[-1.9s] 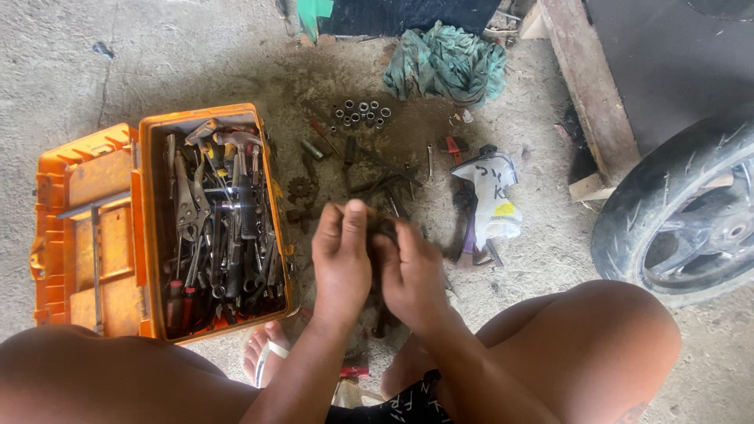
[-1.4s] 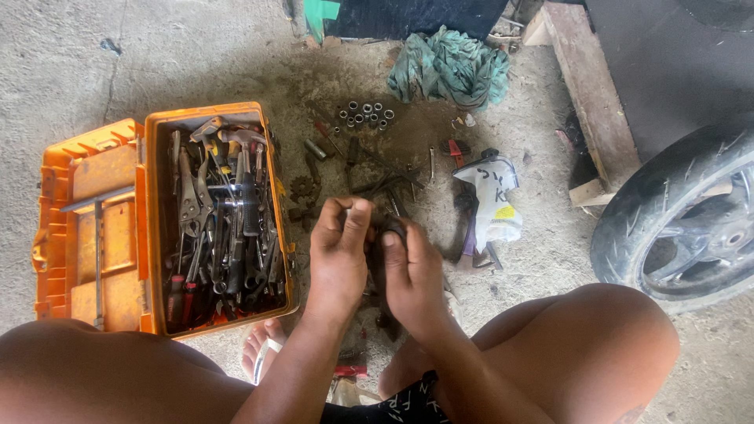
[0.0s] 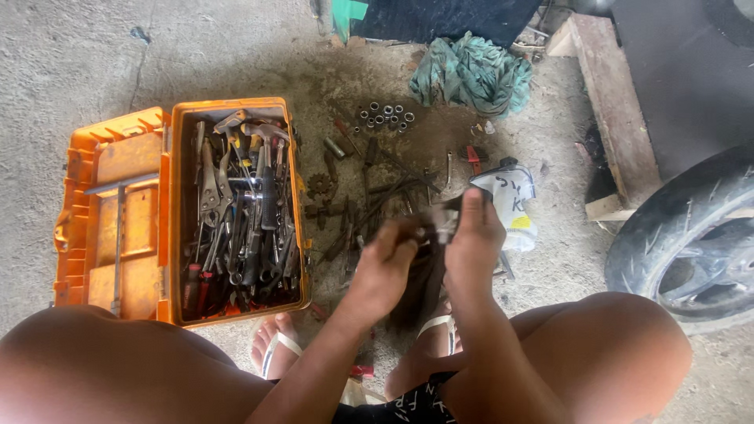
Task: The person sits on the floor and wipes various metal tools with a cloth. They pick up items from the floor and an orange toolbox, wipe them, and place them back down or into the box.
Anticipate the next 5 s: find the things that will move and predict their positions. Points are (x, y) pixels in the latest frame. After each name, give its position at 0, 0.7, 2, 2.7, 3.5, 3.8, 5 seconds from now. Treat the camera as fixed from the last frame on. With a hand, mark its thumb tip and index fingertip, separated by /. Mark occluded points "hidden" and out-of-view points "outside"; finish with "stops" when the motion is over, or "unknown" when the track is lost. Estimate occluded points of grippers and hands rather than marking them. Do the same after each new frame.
dirty brown rag: (426, 269) (428, 251) (361, 256) (337, 255) (351, 260) (349, 254) (366, 216)
curved metal wrench with socket head: (429, 226) (421, 218) (271, 185) (213, 165) (217, 154) (210, 145) (214, 157)
left hand: (425, 240)/(421, 242) (419, 249)/(426, 238) (280, 202)/(276, 196) (235, 184)/(216, 165) (239, 185)/(221, 161) (249, 177)/(219, 154) (330, 157)/(334, 144)
right hand: (474, 194)/(449, 208) (483, 190)/(459, 192) (360, 225)/(359, 214) (337, 232)/(341, 240) (351, 236)/(357, 241) (348, 229)/(351, 234) (389, 213)/(378, 212)

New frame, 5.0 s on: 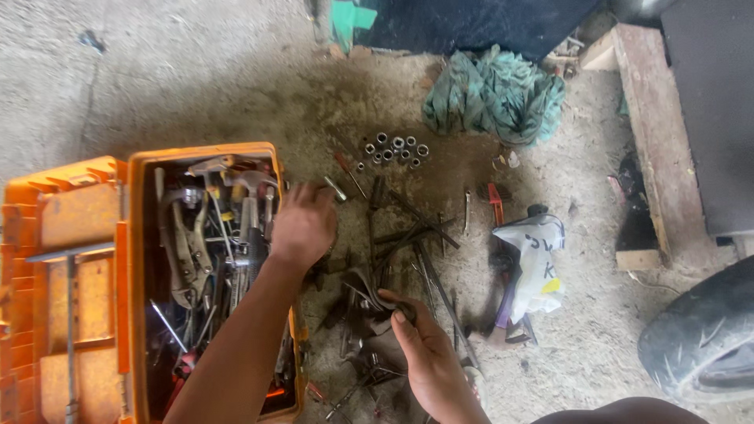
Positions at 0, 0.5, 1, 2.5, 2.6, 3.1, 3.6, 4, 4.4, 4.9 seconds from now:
dirty brown rag: (370, 318) (397, 317) (408, 316) (459, 383) (459, 396) (449, 370) (453, 417) outside outside (450, 410)
long silver socket: (335, 188) (350, 215) (363, 249) (444, 378) (427, 393) (439, 399) (419, 393) (430, 392) (420, 390) (433, 391)
left hand: (321, 209)/(325, 193) (341, 218)/(350, 208) (363, 260)/(356, 249) (430, 408)/(437, 363) (430, 415)/(436, 372) (438, 408)/(444, 375) (419, 396)/(437, 366) (434, 409)/(451, 381) (409, 390)/(441, 390) (425, 388)/(449, 405)
right hand: (401, 320)/(384, 306) (424, 305)/(404, 298) (435, 292)/(415, 297) (469, 386)/(458, 352) (454, 402)/(456, 373) (473, 358)/(457, 353) (458, 404)/(442, 382) (456, 402)/(445, 385) (463, 409)/(458, 379) (467, 370)/(451, 345)

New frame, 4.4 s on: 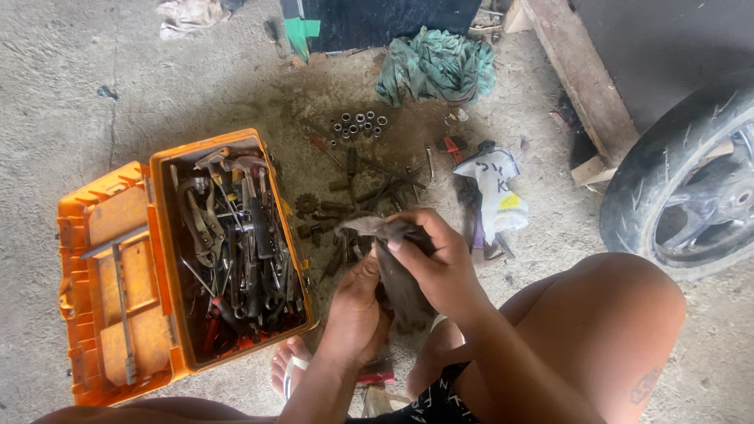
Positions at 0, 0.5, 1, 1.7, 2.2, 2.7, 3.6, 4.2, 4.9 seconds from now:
dirty brown rag: (398, 261) (403, 263) (410, 256) (396, 240) (394, 248) (399, 252) (400, 255) (405, 238) (376, 238)
long silver socket: (377, 250) (383, 243) (393, 243) (382, 247) (373, 250) (379, 246) (378, 246) (367, 224) (353, 235)
left hand: (372, 255)/(398, 257) (379, 245)/(404, 263) (391, 251)/(411, 253) (383, 246)/(396, 250) (375, 250)/(395, 256) (374, 247)/(396, 253) (374, 248)/(398, 249) (369, 240)/(376, 241) (361, 243)/(373, 252)
right hand: (397, 237)/(394, 224) (406, 226)/(396, 218) (410, 216)/(402, 208) (399, 215)/(396, 218) (387, 232)/(379, 215) (397, 220)/(389, 215) (397, 220)/(392, 216) (430, 202)/(402, 192) (371, 251)/(369, 237)

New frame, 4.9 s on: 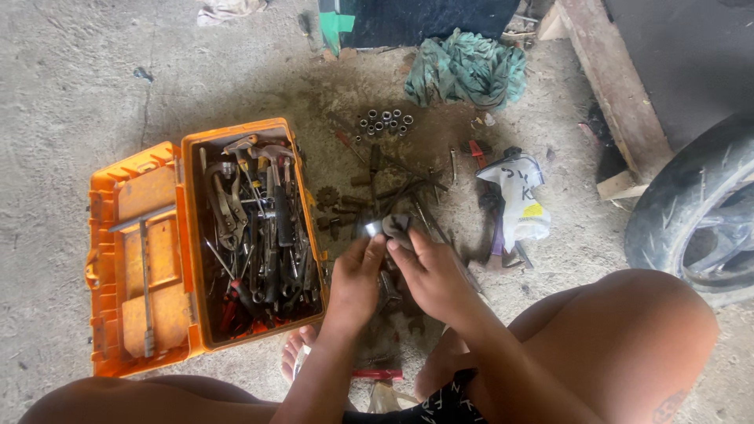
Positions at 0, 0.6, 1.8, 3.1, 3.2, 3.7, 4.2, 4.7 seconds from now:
dirty brown rag: (398, 233) (368, 241) (460, 241) (424, 245) (425, 242) (479, 217) (429, 249) (425, 250)
long silver socket: (372, 228) (250, 296) hidden hidden hidden hidden hidden hidden
small red-handled screwdriver: hidden hidden hidden (403, 265) (404, 264) (421, 294) (423, 245) (431, 265)
left hand: (381, 237)/(392, 246) (254, 294)/(253, 286) (350, 334)/(348, 329) (419, 276)/(414, 269) (420, 273)/(416, 264) (427, 299)/(434, 292) (419, 279)/(420, 271) (369, 242)/(367, 243)
right hand: (392, 246)/(390, 231) (359, 255)/(361, 245) (467, 215)/(457, 198) (423, 241)/(424, 253) (424, 239)/(421, 248) (499, 190)/(481, 189) (434, 247)/(422, 241) (440, 243)/(431, 236)

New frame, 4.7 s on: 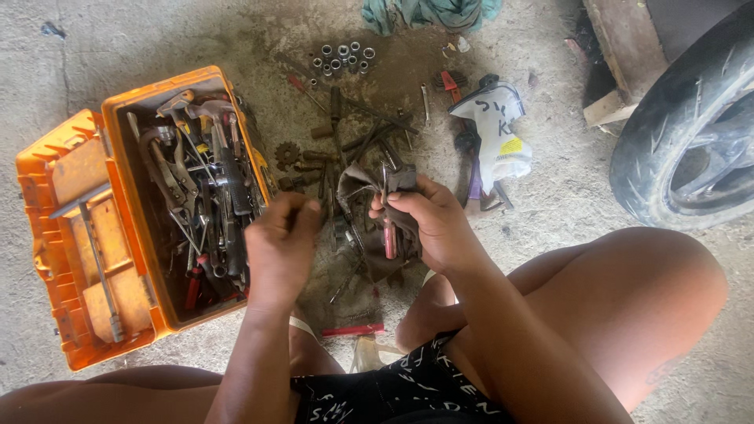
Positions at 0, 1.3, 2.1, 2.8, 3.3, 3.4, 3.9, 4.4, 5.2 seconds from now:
dirty brown rag: (379, 206) (391, 208) (371, 204) (377, 207) (395, 194) (403, 190) (423, 182) (424, 176) (428, 169)
small red-handled screwdriver: (388, 221) (258, 179) (268, 245) (265, 234) hidden hidden hidden hidden hidden
steel slip-joint pliers: hidden hidden hidden hidden hidden hidden hidden (344, 208) (365, 204)
left hand: (315, 203)/(315, 205) (273, 209)/(273, 195) (275, 260)/(270, 259) (279, 248)/(275, 247) (308, 216)/(312, 222) (337, 231)/(337, 231) (342, 236)/(340, 229) (354, 234)/(342, 213) (351, 224)/(333, 212)
right hand: (396, 197)/(385, 189) (385, 198)/(378, 187) (367, 198)/(362, 192) (370, 199)/(367, 194) (396, 176)/(382, 173) (406, 172)/(390, 170) (425, 165)/(410, 166) (426, 158)/(412, 160) (430, 154)/(419, 154)

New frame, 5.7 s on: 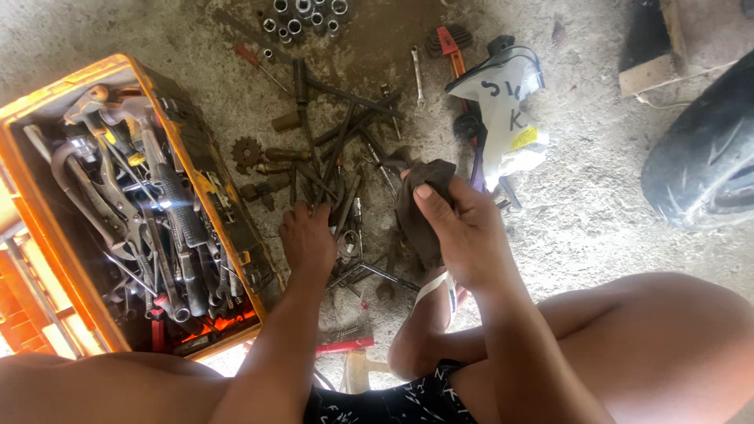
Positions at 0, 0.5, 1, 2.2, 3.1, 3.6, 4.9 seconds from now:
dirty brown rag: (421, 206) (449, 201) (373, 247) (331, 294) (339, 267) (330, 281) (342, 295)
steel slip-joint pliers: (344, 206) (344, 206) (326, 195) (238, 301) (315, 328) (322, 319) (319, 313)
left hand: (325, 233)/(323, 206) (319, 234)/(327, 220) (323, 225)/(320, 219) (261, 291)/(289, 281) (346, 345)/(353, 341) (344, 333)/(343, 327) (343, 338)/(357, 336)
right hand: (421, 188)/(408, 178) (455, 185)/(437, 176) (370, 252)/(366, 257) (327, 306)/(323, 288) (341, 267)/(341, 261) (326, 283)/(323, 270) (338, 290)/(341, 284)

